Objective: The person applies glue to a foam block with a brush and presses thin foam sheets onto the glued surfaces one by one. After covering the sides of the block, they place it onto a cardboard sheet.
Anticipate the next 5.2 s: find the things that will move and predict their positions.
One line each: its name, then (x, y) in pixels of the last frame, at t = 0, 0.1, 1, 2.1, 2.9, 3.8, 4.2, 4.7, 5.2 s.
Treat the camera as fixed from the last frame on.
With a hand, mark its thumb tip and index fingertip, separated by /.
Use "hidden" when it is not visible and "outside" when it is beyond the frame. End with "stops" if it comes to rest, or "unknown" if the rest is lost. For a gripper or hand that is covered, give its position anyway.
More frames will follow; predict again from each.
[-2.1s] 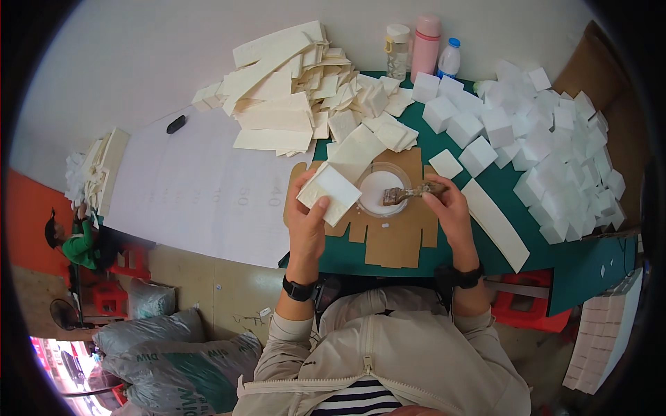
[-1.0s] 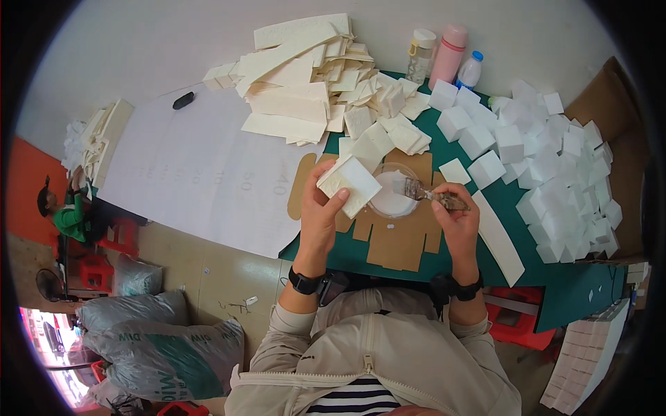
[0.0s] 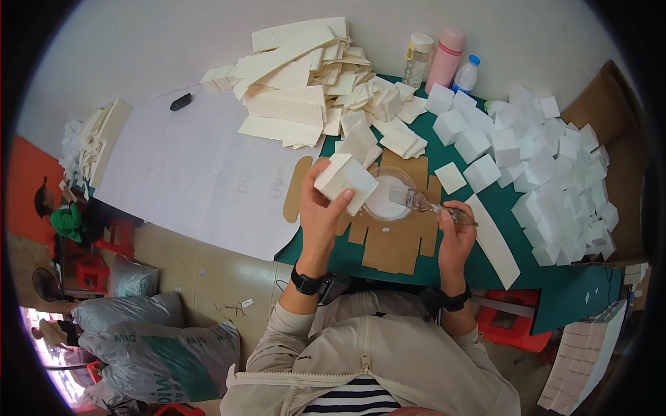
foam block with cream foam wrap: (347, 183) (347, 180) (341, 178) (351, 179) (363, 186) (360, 184) (358, 186) (344, 185) (376, 192)
glue brush: (429, 205) (437, 199) (441, 199) (450, 189) (425, 183) (438, 187) (439, 182) (417, 202) (423, 201)
left hand: (353, 189)/(329, 160) (356, 191)/(328, 161) (351, 187)/(320, 158) (361, 189)/(331, 160) (376, 193)/(350, 165) (364, 193)/(341, 162) (359, 195)/(338, 164) (318, 196)/(332, 164) (341, 197)/(364, 165)
right hand: (443, 212)/(445, 204) (453, 206)/(453, 200) (450, 213)/(456, 202) (478, 194)/(474, 188) (456, 191)/(453, 183) (465, 193)/(465, 186) (466, 187)/(463, 180) (429, 204)/(423, 197) (432, 181)/(419, 172)

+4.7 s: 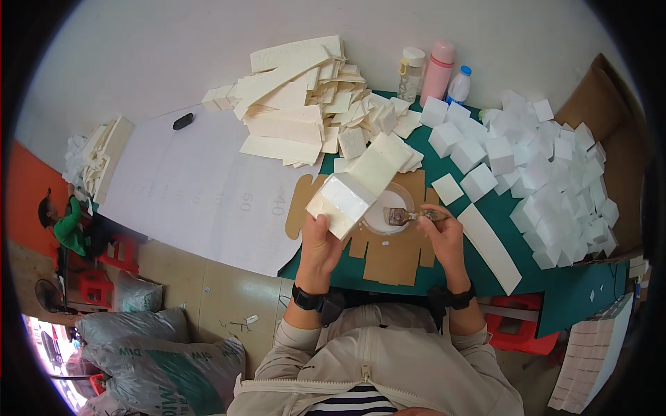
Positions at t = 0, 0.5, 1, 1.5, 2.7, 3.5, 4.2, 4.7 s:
foam block with cream foam wrap: (341, 204) (372, 209) (380, 215) (385, 223) (383, 219) (385, 219) (391, 217) (385, 213)
left hand: (316, 216)/(329, 184) (337, 216)/(360, 184) (373, 223)/(369, 187) (378, 239)/(379, 194) (390, 227)/(382, 193) (392, 229)/(381, 197) (393, 252)/(380, 195) (389, 245)/(372, 188)
right hand: (425, 217)/(420, 211) (426, 196)/(413, 188) (411, 208)/(401, 195) (409, 217)/(408, 204) (395, 220)/(404, 205) (390, 215)/(403, 206) (399, 203)/(406, 201) (398, 216)/(402, 198)

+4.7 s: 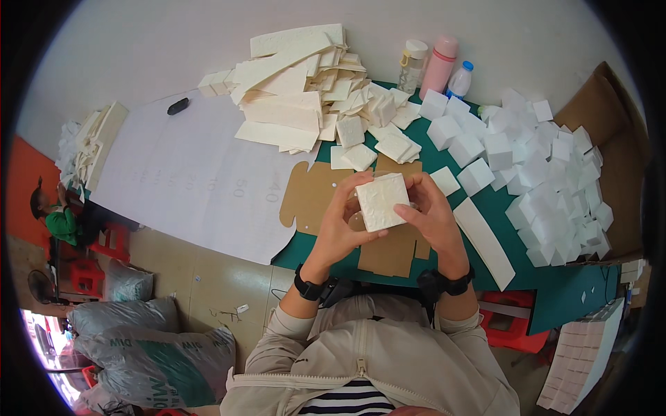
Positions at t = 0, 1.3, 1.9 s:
right hand: (397, 205)/(401, 187) (402, 218)/(400, 185) (395, 227)/(405, 200)

